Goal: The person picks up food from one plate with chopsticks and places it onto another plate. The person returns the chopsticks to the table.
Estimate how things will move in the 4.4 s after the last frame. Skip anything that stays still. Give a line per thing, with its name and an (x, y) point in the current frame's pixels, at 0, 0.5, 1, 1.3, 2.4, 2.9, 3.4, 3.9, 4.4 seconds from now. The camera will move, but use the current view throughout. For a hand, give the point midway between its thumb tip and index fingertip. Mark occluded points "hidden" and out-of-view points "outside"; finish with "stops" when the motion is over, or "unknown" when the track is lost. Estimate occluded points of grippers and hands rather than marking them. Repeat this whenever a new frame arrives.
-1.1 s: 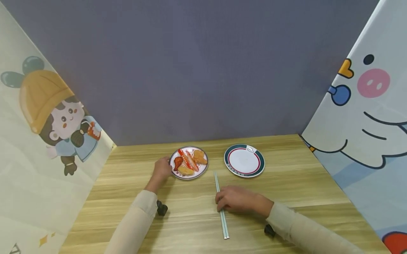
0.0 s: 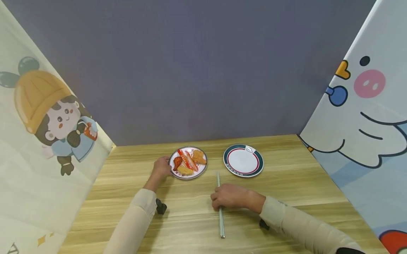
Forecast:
pair of pale green chopsticks: (220, 205) (210, 197) (217, 181) (221, 175) (228, 175) (228, 172) (230, 161) (228, 152) (226, 152)
right hand: (220, 210) (214, 196) (222, 185) (222, 180) (226, 183) (223, 178) (222, 162) (227, 148) (226, 146)

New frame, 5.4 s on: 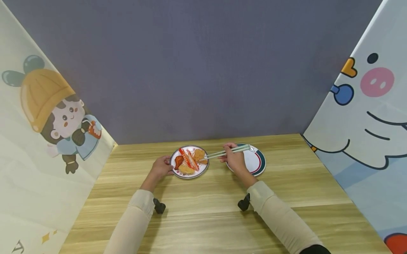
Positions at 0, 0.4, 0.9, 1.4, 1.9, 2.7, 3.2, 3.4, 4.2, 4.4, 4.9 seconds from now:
pair of pale green chopsticks: (225, 153) (223, 154) (225, 153) (233, 152) (244, 153) (262, 155) (265, 154) (259, 155) (240, 156) (236, 157) (226, 158)
golden-brown fried chicken piece: (201, 158) (200, 159) (199, 158) (201, 155) (213, 153) (230, 154) (236, 161) stops
right hand: (226, 147) (224, 147) (228, 148) (236, 147) (247, 147) (265, 151) (268, 148) (262, 149) (242, 152) (237, 152) (226, 153)

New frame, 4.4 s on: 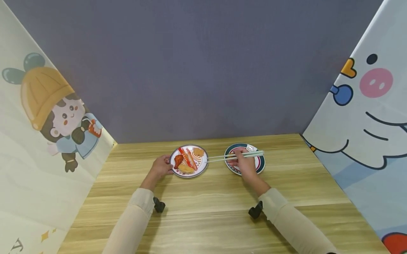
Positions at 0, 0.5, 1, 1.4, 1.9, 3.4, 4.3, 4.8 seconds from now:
pair of pale green chopsticks: (235, 157) (226, 157) (219, 160) (213, 161) (210, 164) (220, 159) (243, 154) (255, 154)
yellow fried chicken piece: (186, 168) (186, 168) (186, 168) (186, 168) (185, 168) (194, 164) (215, 152) (225, 150)
right hand: (236, 152) (225, 152) (218, 155) (213, 156) (209, 158) (222, 154) (247, 148) (258, 148)

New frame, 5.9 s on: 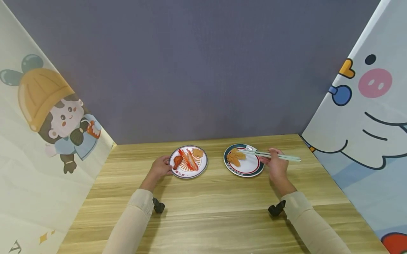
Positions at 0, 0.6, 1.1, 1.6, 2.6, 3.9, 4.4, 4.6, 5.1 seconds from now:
pair of pale green chopsticks: (268, 155) (261, 154) (244, 154) (231, 154) (218, 156) (212, 157) (217, 157) (219, 156) (224, 154)
right hand: (273, 150) (265, 149) (248, 148) (234, 150) (219, 152) (214, 152) (220, 152) (222, 152) (225, 149)

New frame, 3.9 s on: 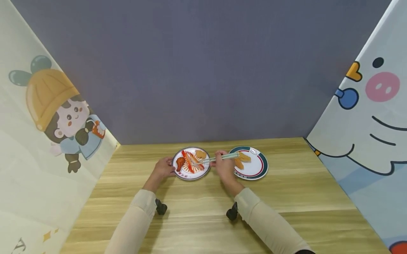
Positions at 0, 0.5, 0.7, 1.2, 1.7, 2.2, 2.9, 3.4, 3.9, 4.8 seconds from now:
pair of pale green chopsticks: (215, 159) (220, 159) (223, 158) (227, 156) (221, 158) (218, 159) (224, 157) (233, 156) (247, 155) (270, 158)
long red and white crab stick: (195, 160) (195, 161) (197, 161) (196, 164) (196, 164) (195, 163) (197, 157) (204, 155) (217, 151) (238, 152)
right hand: (217, 154) (224, 154) (225, 154) (228, 151) (223, 154) (221, 155) (230, 153) (238, 152) (253, 151) (275, 155)

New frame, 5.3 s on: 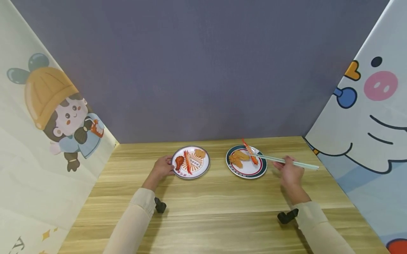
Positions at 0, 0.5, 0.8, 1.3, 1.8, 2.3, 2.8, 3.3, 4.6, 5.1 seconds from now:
pair of pale green chopsticks: (282, 161) (288, 162) (283, 160) (275, 160) (261, 158) (243, 158) (234, 158) (227, 159) (213, 160) (215, 160)
long red and white crab stick: (251, 152) (252, 162) stops
right hand: (290, 158) (293, 159) (288, 157) (278, 156) (264, 154) (245, 153) (237, 154) (230, 154) (216, 156) (218, 157)

